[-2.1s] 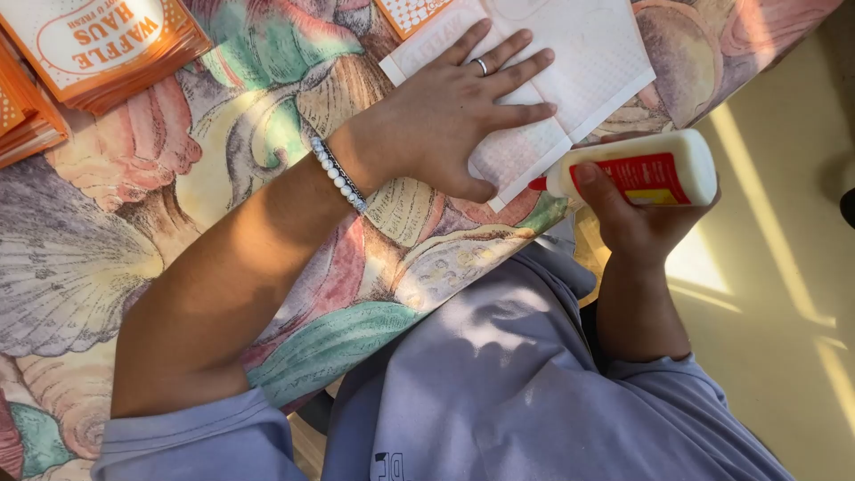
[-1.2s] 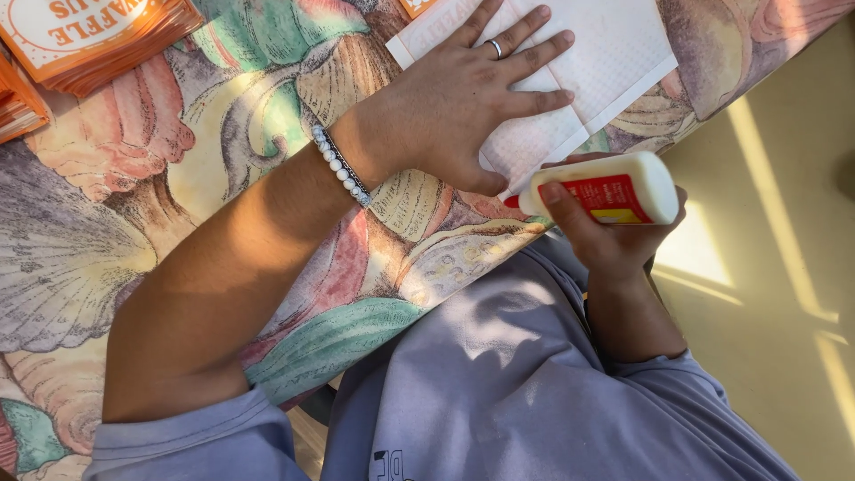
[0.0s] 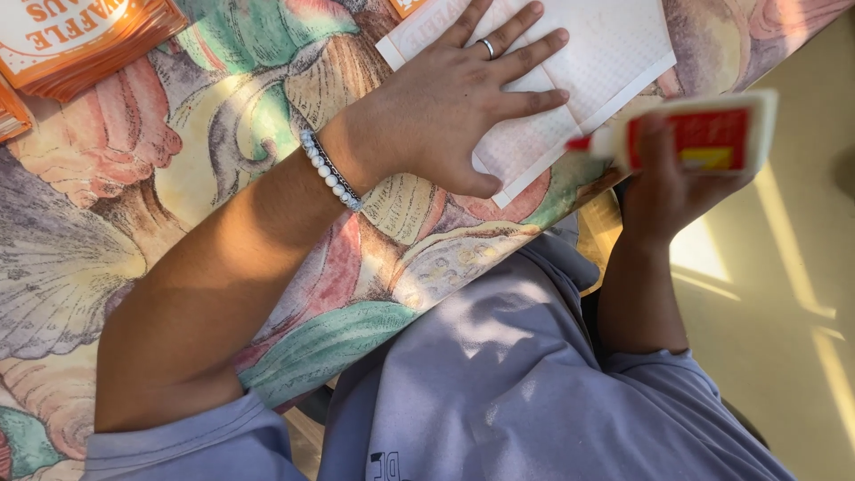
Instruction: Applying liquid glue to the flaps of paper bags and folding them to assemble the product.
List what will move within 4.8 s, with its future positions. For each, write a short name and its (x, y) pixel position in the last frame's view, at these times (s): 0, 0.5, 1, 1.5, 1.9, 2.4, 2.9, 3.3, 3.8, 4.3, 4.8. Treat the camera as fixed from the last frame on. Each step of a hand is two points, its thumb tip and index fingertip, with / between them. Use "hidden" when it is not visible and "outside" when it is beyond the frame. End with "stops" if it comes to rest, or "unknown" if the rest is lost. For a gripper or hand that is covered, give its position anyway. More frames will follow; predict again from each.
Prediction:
white glue bottle with red label and nozzle: (684, 138) (804, 112) (817, 119) (629, 162) (646, 141) (617, 151) (648, 128) (694, 95) (725, 72) (765, 48) (800, 3)
orange and white Waffle Haus paper bag: (541, 73) (515, 72) (499, 50) (514, 31) (511, 33) (507, 31) (506, 29) (506, 29) (505, 29) (503, 27) (508, 39)
left hand: (495, 189)/(568, 94) (576, 179)/(567, 84) (565, 96)/(584, 14) (516, 147)/(531, 89) (506, 158)/(533, 88) (505, 158)/(532, 88) (504, 157)/(532, 86) (501, 160)/(531, 87) (503, 161)/(531, 88) (503, 159)/(531, 85) (507, 168)/(533, 102)
right hand: (652, 116)/(717, 129) (813, 87)/(793, 98) (804, 96)/(785, 104) (575, 143)/(614, 120) (605, 109)/(653, 75) (573, 126)/(664, 73) (608, 104)/(640, 88) (658, 71)/(713, 79) (695, 49)/(755, 57) (739, 18)/(759, 36) outside

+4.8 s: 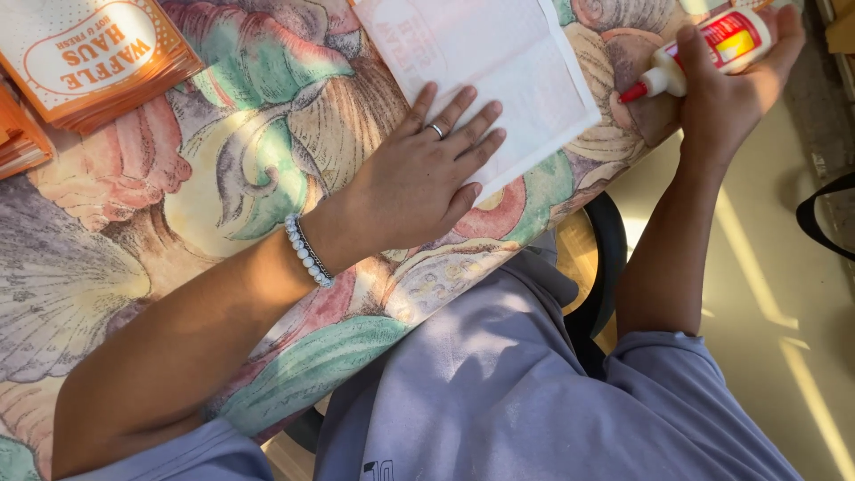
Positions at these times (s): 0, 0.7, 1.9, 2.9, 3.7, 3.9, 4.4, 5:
orange and white Waffle Haus paper bag: (478, 77) (507, 106) (526, 78) (517, 131) (514, 150) (505, 146) (504, 101) (532, 137)
left hand: (483, 187)/(503, 130) (485, 209)/(514, 178) (456, 94)/(468, 97) (492, 110)/(497, 77) (486, 103)/(494, 79) (477, 101)/(485, 83) (431, 54)/(430, 18) (474, 98)/(464, 93)
right hand: (692, 25)/(787, 5) (525, 82)/outside (636, 104)/outside (575, 79)/outside (600, 96)/outside (558, 116)/outside (539, 168)/outside (588, 144)/(704, 24)

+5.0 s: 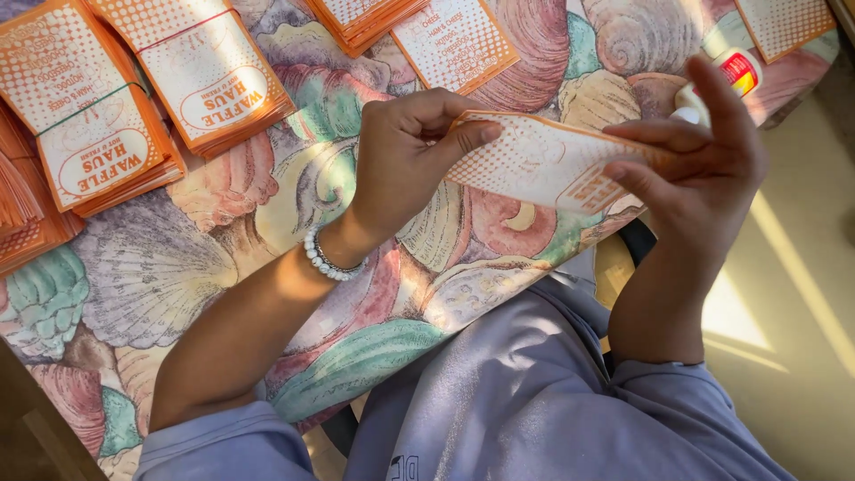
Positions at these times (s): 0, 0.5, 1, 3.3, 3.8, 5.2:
orange and white Waffle Haus paper bag: (550, 160) (555, 149) (556, 161) outside hidden (757, 49)
left hand: (498, 127)/(492, 123) (478, 114)/(476, 109) (478, 119)/(482, 112) (500, 255)/(519, 216) (501, 258)/(518, 218) (493, 164)/(505, 142)
right hand: (605, 168)/(701, 67) (625, 135)/(752, 61) (639, 120)/(753, 41) outside/(758, 15) outside (546, 129)/(579, 84)

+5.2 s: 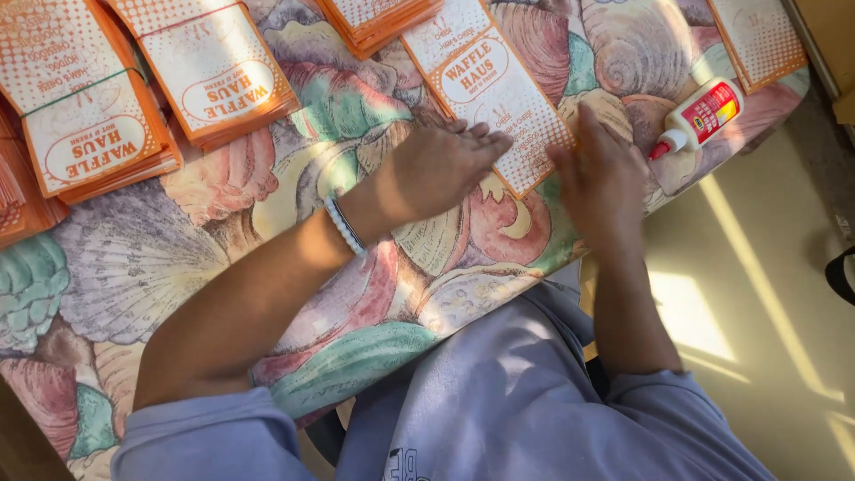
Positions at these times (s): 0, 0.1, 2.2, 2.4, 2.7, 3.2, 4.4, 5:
white glue bottle with red label and nozzle: (704, 115) (704, 115) hidden (640, 211) (575, 225) (550, 246) (604, 212) (624, 201)
orange and white Waffle Haus paper bag: (502, 110) (502, 107) (518, 144) (514, 144) stops
left hand: (495, 172)/(507, 152) (487, 171)/(501, 147) (472, 238)/(543, 174) (480, 238)/(545, 180) stops
right hand: (549, 143)/(581, 101) (542, 143)/(576, 101) (752, 217)/(776, 194) (611, 216)/(648, 188) (537, 233)/(581, 220) (509, 246)/(552, 228) (572, 196)/(603, 192) (603, 185)/(642, 187)

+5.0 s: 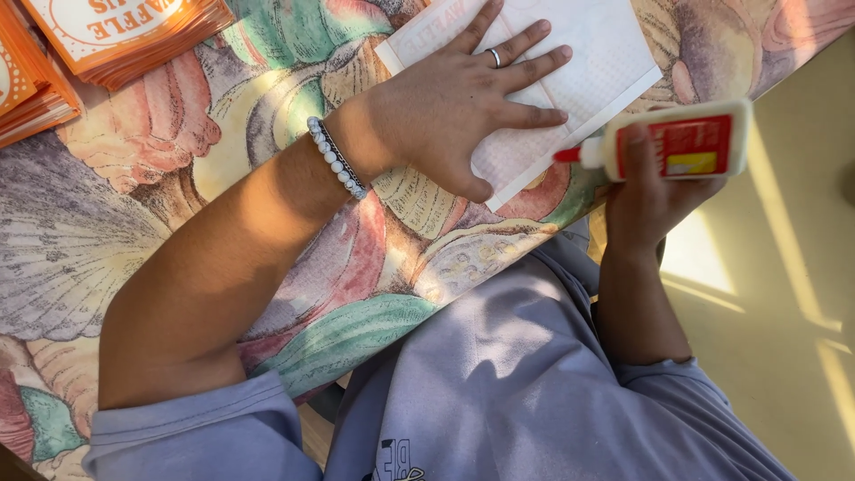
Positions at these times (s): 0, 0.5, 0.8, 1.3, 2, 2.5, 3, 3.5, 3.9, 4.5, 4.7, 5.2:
white glue bottle with red label and nozzle: (671, 144) (784, 111) (843, 118) (697, 162) (635, 174) (605, 186) (630, 175) (705, 137) (742, 116) (758, 103) (790, 81) (771, 12)
orange and white Waffle Haus paper bag: (528, 77) (527, 80) (518, 96) (527, 50) (523, 57) stops
left hand: (482, 198)/(566, 118) (529, 214)/(576, 112) (538, 192)/(590, 109) (585, 86)/(603, 3) (516, 177)/(541, 107) (512, 181)/(540, 109) (510, 181)/(540, 107) (510, 182)/(542, 106) (513, 180)/(544, 105) (514, 179)/(547, 105) (514, 179)/(546, 105) (526, 195)/(551, 129)
right hand: (641, 122)/(691, 122) (755, 91)/(764, 107) (822, 101)/(787, 114) (640, 152)/(693, 143) (583, 153)/(618, 147) (563, 169)/(601, 162) (592, 153)/(628, 144) (663, 110)/(678, 126) (699, 95)/(746, 108) (725, 81)/(770, 102) (753, 63)/(778, 90) outside

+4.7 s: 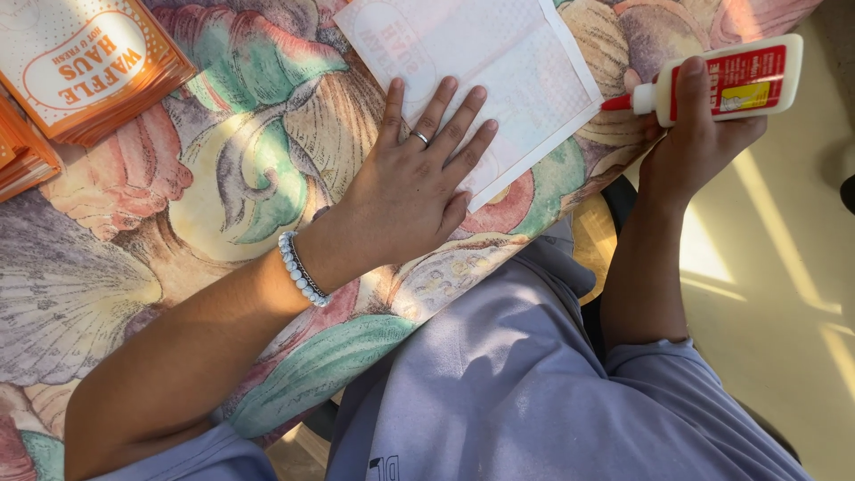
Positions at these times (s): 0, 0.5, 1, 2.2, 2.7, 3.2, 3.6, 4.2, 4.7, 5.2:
white glue bottle with red label and nozzle: (724, 83) (696, 19) (707, 27) stops
orange and white Waffle Haus paper bag: (472, 80) (471, 81) (505, 96) (516, 116) (513, 163) (505, 184) (501, 181) (489, 131) (495, 178) (503, 148)
left hand: (475, 195)/(498, 122) (486, 210)/(506, 145) (483, 209)/(508, 165) (438, 124)/(441, 162) (469, 146)/(480, 97) (458, 133)/(469, 103) (454, 130)/(463, 111) (385, 83)/(389, 46) (448, 109)/(446, 104) (427, 99)/(430, 87)
right hand: (696, 65)/(726, 88) outside (507, 56)/outside (602, 107)/outside (557, 112)/outside (576, 101)/outside (569, 105)/outside (534, 158)/outside (552, 174)/(616, 31) (588, 115)/(674, 24)

